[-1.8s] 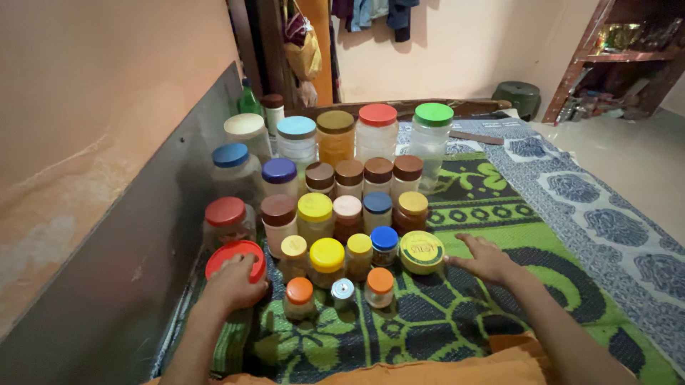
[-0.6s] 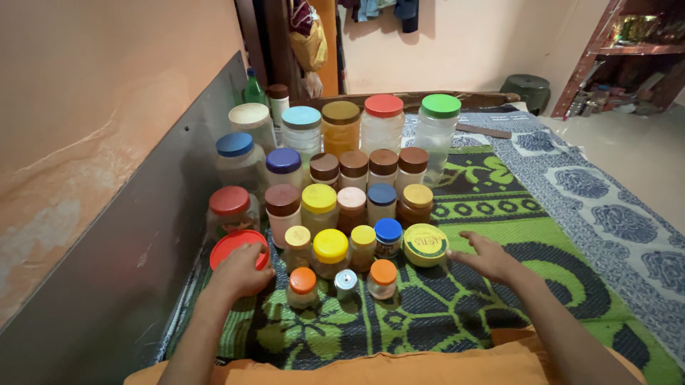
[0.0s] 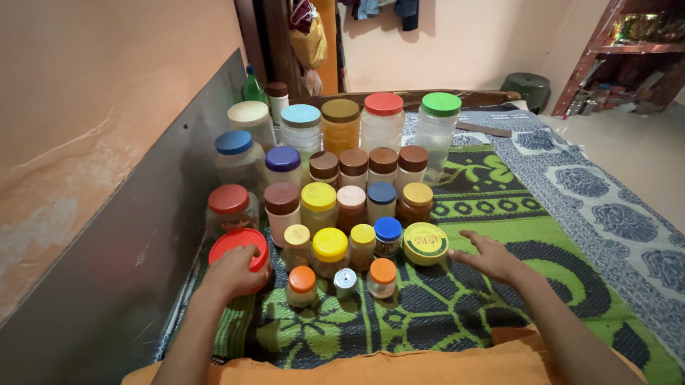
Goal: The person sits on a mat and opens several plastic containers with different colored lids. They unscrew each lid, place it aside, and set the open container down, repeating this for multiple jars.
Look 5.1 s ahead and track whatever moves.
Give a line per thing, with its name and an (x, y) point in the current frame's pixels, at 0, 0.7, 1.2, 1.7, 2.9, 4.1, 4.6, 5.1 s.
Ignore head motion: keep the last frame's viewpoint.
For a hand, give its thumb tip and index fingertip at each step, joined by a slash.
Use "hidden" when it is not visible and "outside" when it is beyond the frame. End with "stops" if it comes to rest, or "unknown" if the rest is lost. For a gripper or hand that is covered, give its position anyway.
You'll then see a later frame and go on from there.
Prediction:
left hand: (267, 271)/(254, 256) (260, 276)/(245, 260) (262, 275)/(250, 263) (277, 275)/(265, 259) (307, 271)/(301, 248) (320, 278)/(311, 254) (325, 290)/(320, 266) (351, 309)/(348, 284)
right hand: (449, 255)/(465, 233) (448, 256)/(464, 234) (448, 258)/(465, 238) (440, 259)/(452, 241) (425, 270)/(435, 247) (446, 279)/(460, 253) (418, 277)/(423, 260) (408, 307)/(409, 270)

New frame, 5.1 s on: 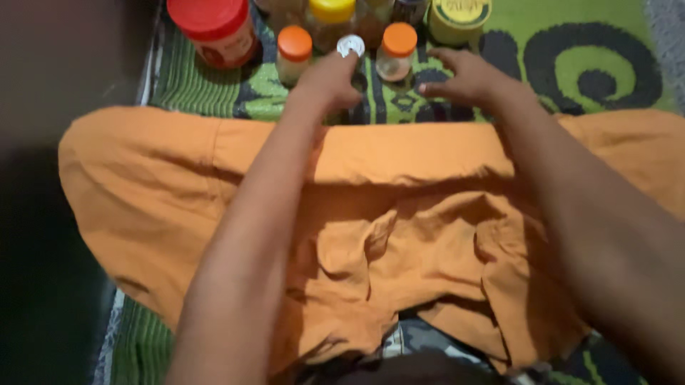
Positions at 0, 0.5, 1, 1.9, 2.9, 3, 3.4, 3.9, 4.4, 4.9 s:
small clear jar: (394, 63) (394, 63) (389, 54) (404, 23) outside outside outside outside outside outside
orange jar lid: (399, 38) (399, 38) (395, 33) outside outside outside outside outside outside outside
left hand: (352, 94)/(351, 65) (372, 110)/(369, 70) (385, 96)/(375, 74) (431, 54)/outside (421, 28)/outside (421, 34)/outside (414, 44)/outside (397, 19)/outside outside (357, 20)/outside
right hand: (422, 93)/(432, 49) (407, 87)/(419, 33) (392, 67)/(405, 31) (414, 15)/outside outside outside outside outside (466, 10)/outside (467, 14)/outside

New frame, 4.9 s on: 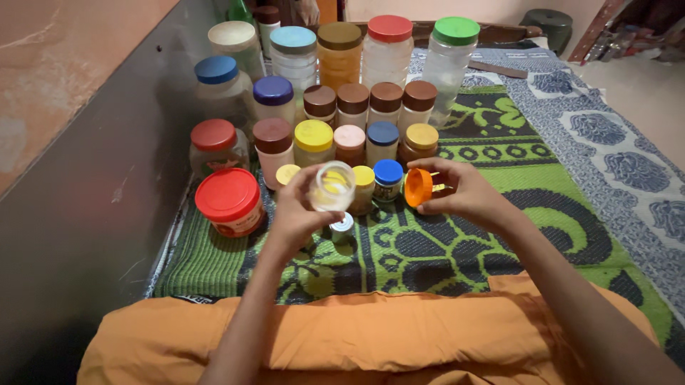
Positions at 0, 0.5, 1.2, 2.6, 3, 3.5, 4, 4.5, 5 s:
small clear jar: (332, 188) (353, 201) (324, 219) (361, 240) (373, 245) (372, 248) (375, 240) stops
orange jar lid: (417, 187) (430, 188) (411, 201) (382, 230) (393, 235) (391, 237) (390, 224) stops
left hand: (343, 215)/(330, 167) (355, 230)/(353, 179) (323, 241)/(326, 194) (370, 269)/(367, 217) (383, 271)/(376, 222) (380, 276)/(374, 228) (384, 265)/(373, 221) stops
right hand: (422, 211)/(408, 167) (435, 211)/(414, 168) (416, 223)/(398, 181) (388, 251)/(373, 211) (385, 241)/(399, 226) (386, 257)/(380, 219) (379, 235)/(390, 210) (378, 227)/(398, 214) (381, 234)/(382, 208)

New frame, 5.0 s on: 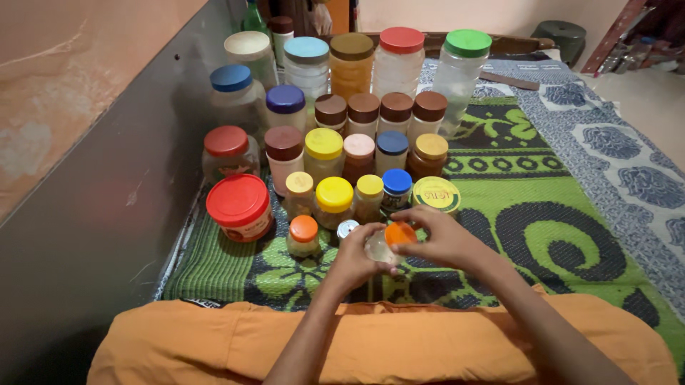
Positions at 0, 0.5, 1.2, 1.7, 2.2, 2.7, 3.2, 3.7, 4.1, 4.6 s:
small clear jar: (383, 247) (388, 256) (386, 233) (393, 235) (394, 234) (390, 237) (403, 238) (403, 239) (394, 227) (398, 220)
orange jar lid: (400, 235) (406, 251) (388, 219) (400, 222) (400, 220) (397, 227) (407, 223) (412, 216) (425, 227) (409, 259)
left hand: (395, 273)/(385, 227) (396, 280)/(390, 233) (385, 247)/(378, 218) (355, 243)/(333, 227) (368, 241)/(349, 217) (410, 254)/(396, 223) (412, 257)/(411, 229) (412, 259)/(407, 230) (402, 243)/(384, 215) (404, 242)/(383, 219)
right hand: (391, 242)/(392, 216) (397, 237)/(418, 234) (385, 227)/(394, 204) (395, 241)/(402, 211) (391, 233)/(402, 211) (401, 246)/(386, 217) (412, 237)/(387, 218) (418, 233)/(404, 206) (421, 241)/(428, 225) (406, 276)/(412, 255)

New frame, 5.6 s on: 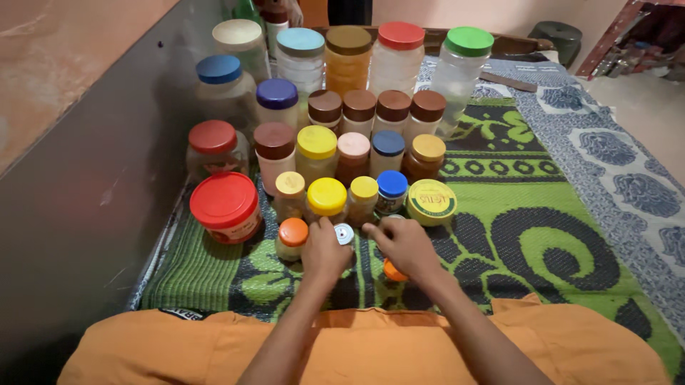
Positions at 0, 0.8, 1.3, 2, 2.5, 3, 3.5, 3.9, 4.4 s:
small steel container: (344, 245) (334, 256) (341, 259) (349, 258) (351, 246) stops
small steel lid: (342, 233) (337, 245) (348, 250) (352, 253) (372, 255) (362, 276) (357, 276) (354, 276) (350, 277)
left hand: (346, 245)/(329, 225) (350, 259)/(341, 242) (364, 270)/(353, 248) (367, 272)/(356, 253) (359, 261)/(348, 237) (358, 262)/(342, 242) (360, 275)/(340, 255) (360, 278)/(343, 268) (335, 252)/(324, 248)
right hand: (366, 229)/(386, 238) (337, 257)/(348, 241) (351, 264)/(356, 246) (361, 269)/(351, 250) (371, 270)/(375, 247) (359, 289)/(369, 269) (360, 283)/(368, 271) (363, 282)/(367, 271) (370, 264)/(377, 260)

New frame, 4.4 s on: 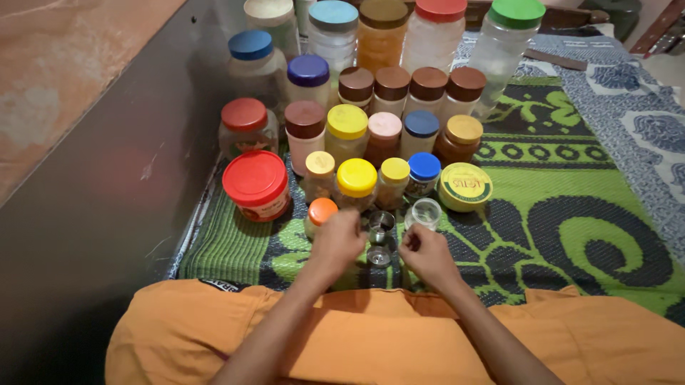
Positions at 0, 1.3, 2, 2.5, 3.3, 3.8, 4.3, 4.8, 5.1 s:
small jar with whitish residue: (316, 228) (338, 236) (341, 247) (341, 241) (341, 240) (326, 213) (334, 218) stops
orange jar lid: (322, 211) (340, 217) (343, 234) (350, 230) (352, 231) (354, 237) (336, 253) (327, 257) (328, 257)
left hand: (367, 233)/(355, 229) (353, 244)/(336, 210) (349, 249)/(348, 225) (357, 255)/(349, 231) (354, 258)/(353, 233) (339, 233)/(324, 203) (343, 235)/(329, 211) (341, 235)/(324, 211) (330, 239)/(317, 211)
right hand: (401, 247)/(408, 244) (334, 234)/(342, 208) (356, 239)/(331, 236) (347, 250)/(347, 221) (348, 251)/(345, 219) (351, 251)/(368, 234) (336, 268)/(342, 253) (330, 266)/(328, 250) (336, 270)/(330, 244)

